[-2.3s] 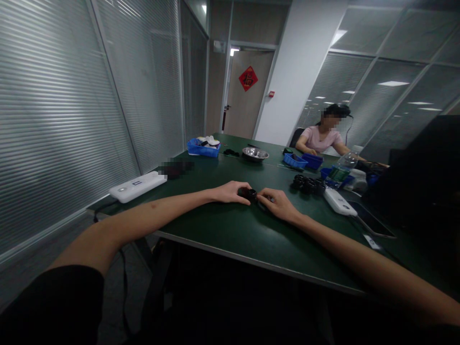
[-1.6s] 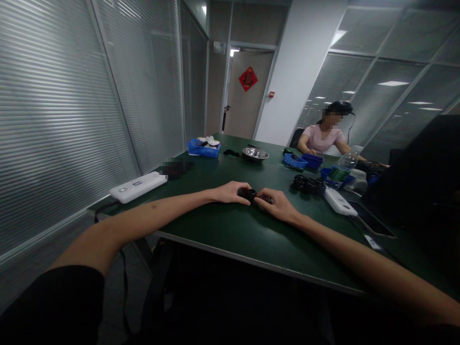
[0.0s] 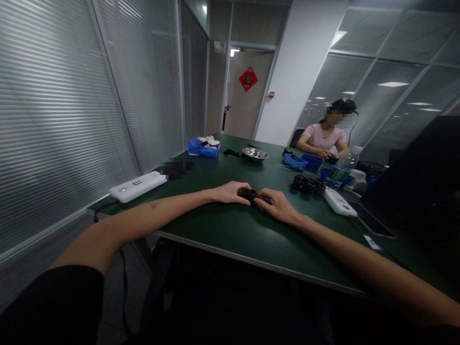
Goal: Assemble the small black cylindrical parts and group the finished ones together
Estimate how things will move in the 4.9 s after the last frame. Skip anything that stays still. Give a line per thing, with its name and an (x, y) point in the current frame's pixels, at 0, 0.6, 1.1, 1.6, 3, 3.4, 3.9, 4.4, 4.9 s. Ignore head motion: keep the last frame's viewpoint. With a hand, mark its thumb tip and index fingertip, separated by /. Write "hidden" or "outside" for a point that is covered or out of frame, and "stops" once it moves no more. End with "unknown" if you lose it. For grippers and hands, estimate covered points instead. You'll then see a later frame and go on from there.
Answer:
right hand: (256, 200)/(257, 202) (256, 200)/(255, 202) (257, 198)/(254, 202) (255, 198)/(256, 196) (255, 200)/(252, 193) (257, 200)/(249, 190) (256, 200)/(251, 191) (256, 199)/(252, 189) (254, 200)/(255, 193)

